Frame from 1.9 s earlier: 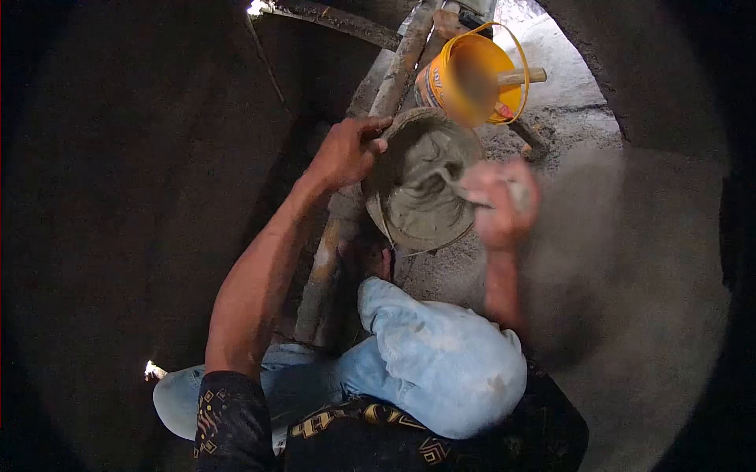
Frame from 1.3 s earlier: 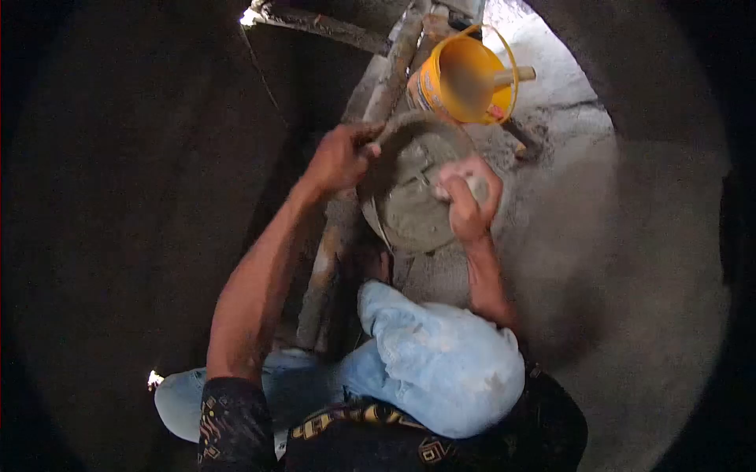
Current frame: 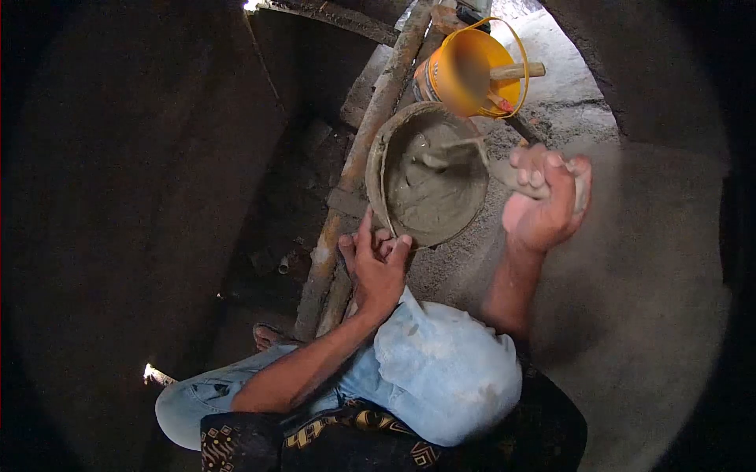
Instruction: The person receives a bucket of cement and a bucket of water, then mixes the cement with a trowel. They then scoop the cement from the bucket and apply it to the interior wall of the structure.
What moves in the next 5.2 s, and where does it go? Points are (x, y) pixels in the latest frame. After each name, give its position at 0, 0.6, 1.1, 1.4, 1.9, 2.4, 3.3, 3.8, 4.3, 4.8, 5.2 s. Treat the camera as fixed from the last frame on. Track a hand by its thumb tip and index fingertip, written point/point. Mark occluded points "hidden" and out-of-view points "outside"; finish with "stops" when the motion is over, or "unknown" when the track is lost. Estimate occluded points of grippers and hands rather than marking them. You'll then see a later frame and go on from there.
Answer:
wooden-handled mixing trowel: (494, 165) (424, 139) (457, 157) (449, 154) (450, 158) (454, 168) (492, 166) (466, 126) (425, 114) (444, 159) (438, 164)
left hand: (403, 240)/(373, 213) (381, 219)/(363, 185) (375, 157)/(381, 131) (373, 156)/(379, 131) (370, 158)/(375, 132) (371, 143)/(378, 121) (402, 228)/(370, 198) (392, 215)/(361, 177) (376, 185)/(373, 143) (363, 169)/(364, 124) (362, 171)/(363, 126)
right hand: (549, 161)/(559, 166) (429, 130)/(442, 130) (468, 156)/(482, 159) (457, 148)/(464, 155) (461, 150)/(467, 152) (474, 155)/(484, 160) (546, 161)/(553, 169) (507, 110)/(511, 116) (423, 99)/(436, 100) (466, 161)/(483, 164) (459, 156)/(473, 160)

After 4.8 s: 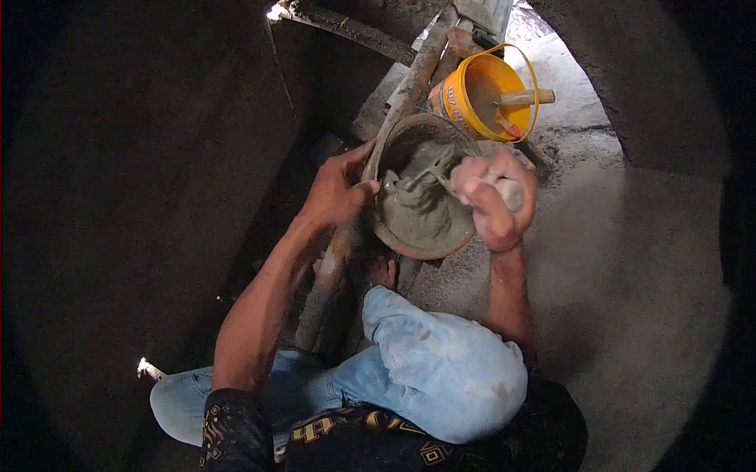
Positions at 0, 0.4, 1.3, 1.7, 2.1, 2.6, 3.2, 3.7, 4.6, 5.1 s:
wooden-handled mixing trowel: (454, 182) (446, 187) (450, 203) (445, 201) (450, 194) (487, 183) (403, 170) (408, 198) (449, 208) (446, 202)
left hand: (376, 186)/(379, 142) (375, 188)/(378, 145) (378, 184)/(382, 142) (379, 171)/(389, 135) (384, 161)/(395, 128) (387, 231)/(361, 205) (373, 206)/(367, 176) (371, 197)/(372, 164) (369, 200)/(367, 168) (363, 181)/(366, 150)
right hand: (473, 184)/(490, 189) (468, 179)/(481, 184) (469, 191)/(476, 196) (462, 184)/(469, 191) (467, 186)/(474, 187) (549, 179)/(558, 185) (420, 156)/(431, 155) (414, 198)/(436, 198) (471, 196)/(481, 203) (465, 194)/(473, 195)

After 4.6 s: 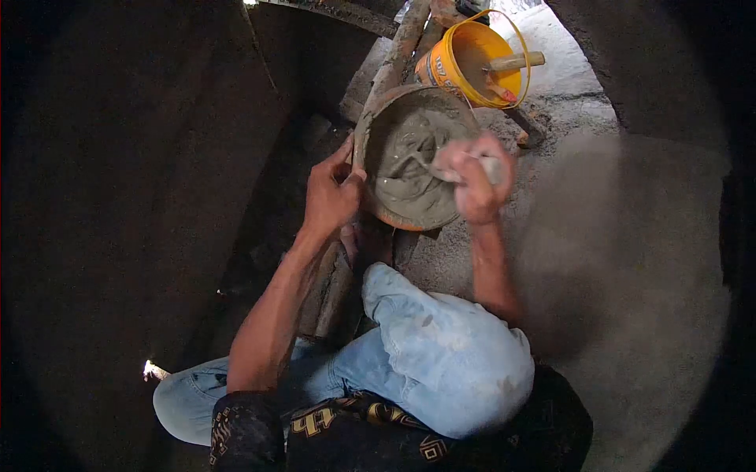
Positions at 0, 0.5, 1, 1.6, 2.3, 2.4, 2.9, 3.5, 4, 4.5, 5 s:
cement-coated mixing bucket: (417, 158) (411, 156) (416, 156) (419, 157) (409, 152) (407, 151) (401, 152) (398, 148) stops
wooden-handled mixing trowel: (439, 170) (436, 165) (438, 154) (438, 154) (438, 154) (438, 154) (426, 148) (411, 156) (418, 162) (439, 166) (444, 111)
yellow water bucket: (471, 65) (471, 65) (473, 68) (469, 48) stops
left hand: (357, 173)/(353, 141) (350, 153)/(351, 122) (352, 155)/(348, 122) (355, 154)/(356, 120) (347, 124)/(352, 104) (343, 148)/(340, 125) (350, 179)/(340, 157) (332, 144)/(338, 127) (331, 132)/(337, 116) (341, 160)/(338, 137) (381, 210)/(332, 176)
right hand: (463, 159)/(473, 166) (456, 158)/(465, 159) (491, 98)/(488, 93) (495, 73)/(479, 72) (486, 155)/(471, 152) (481, 161)/(476, 151) (439, 116)/(440, 132) (418, 149)/(425, 155) (429, 144)/(437, 154) (474, 149)/(479, 155) (503, 95)/(510, 100)

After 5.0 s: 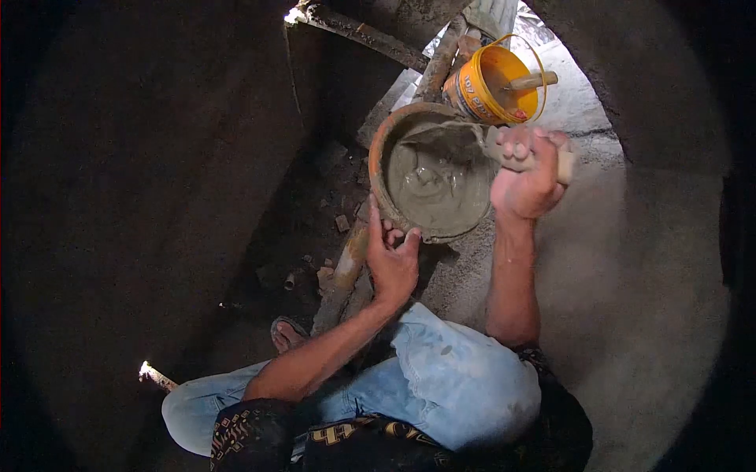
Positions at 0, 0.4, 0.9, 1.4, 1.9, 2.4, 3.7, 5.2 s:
wooden-handled mixing trowel: (491, 144) (440, 125) (430, 153) (470, 179) (476, 183) (462, 185) (516, 183) (453, 179)
left hand: (415, 232)/(372, 197) (412, 229)/(374, 189) (398, 208)/(380, 158) (390, 197)/(381, 145) (386, 188)/(386, 137) (380, 163)/(397, 122) (388, 194)/(365, 166) (393, 198)/(381, 153)
right hand: (536, 134)/(540, 138) (450, 102)/(459, 113) (431, 153)/(447, 154) (488, 190)/(500, 192) (489, 182)/(496, 183) (475, 182)/(481, 184) (600, 180)/(571, 174) (487, 173)/(469, 179)

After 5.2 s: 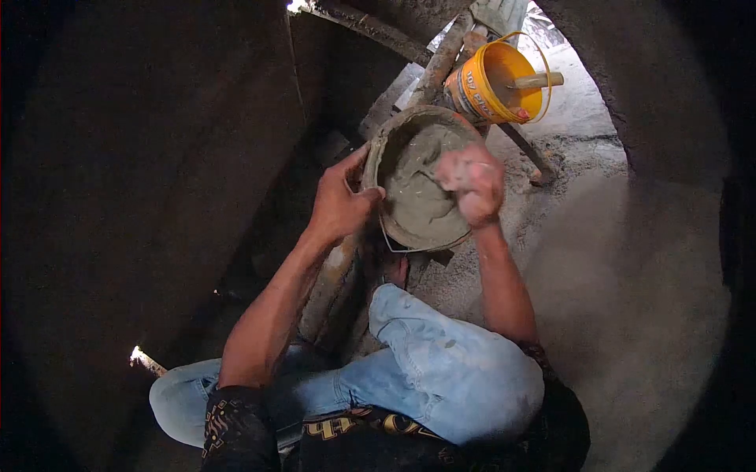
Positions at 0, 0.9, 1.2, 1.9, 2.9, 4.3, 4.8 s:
wooden-handled mixing trowel: (444, 176) (443, 180) (462, 191) (479, 139) (440, 171) (493, 188) (467, 192)
left hand: (384, 193)/(374, 146) (376, 163)/(385, 125) (372, 155)/(391, 121) (382, 209)/(359, 178) (375, 155)/(383, 131) (386, 120)/(403, 106) (384, 125)/(402, 109)
right hand: (481, 172)/(463, 177) (489, 175)/(475, 179) (519, 196)/(502, 200) (565, 156)/(539, 144) (481, 169)/(468, 182) (566, 200)/(536, 198) (525, 192)/(506, 199)

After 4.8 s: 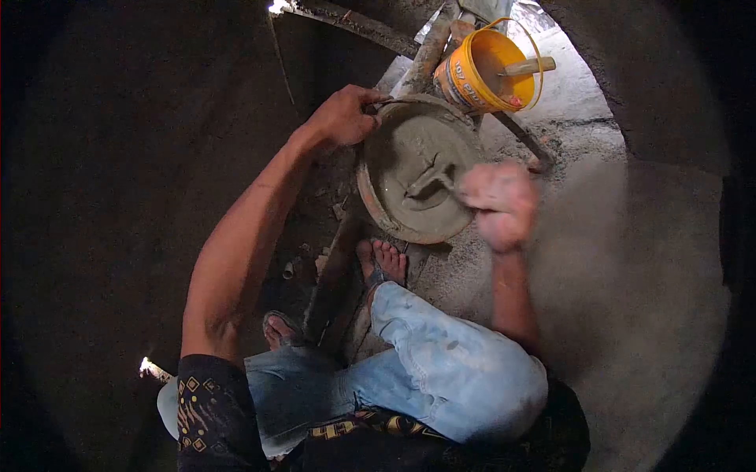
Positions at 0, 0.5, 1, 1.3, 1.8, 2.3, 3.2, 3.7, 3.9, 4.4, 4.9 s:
wooden-handled mixing trowel: (458, 189) (448, 188) (495, 151) (422, 134) (387, 152) (428, 175) (462, 189) (472, 193) (448, 189) (449, 197) (462, 151)
left hand: (372, 122)/(390, 105) (373, 120)/(387, 101) (386, 223)/(363, 193) (393, 224)/(361, 193) (365, 182)/(360, 145) (368, 174)/(373, 134) (367, 173)/(363, 134) (368, 173)/(367, 134) (366, 171)/(364, 130) (365, 182)/(351, 146) (391, 227)/(358, 195)
right hand: (518, 186)/(499, 193) (488, 180)/(476, 196) (587, 168)/(558, 158) (478, 123)/(458, 126) (391, 134)/(400, 151) (471, 174)/(463, 186) (524, 193)/(500, 199) (531, 193)/(507, 198) (497, 181)/(484, 187) (517, 191)/(496, 193) (552, 167)/(523, 155)

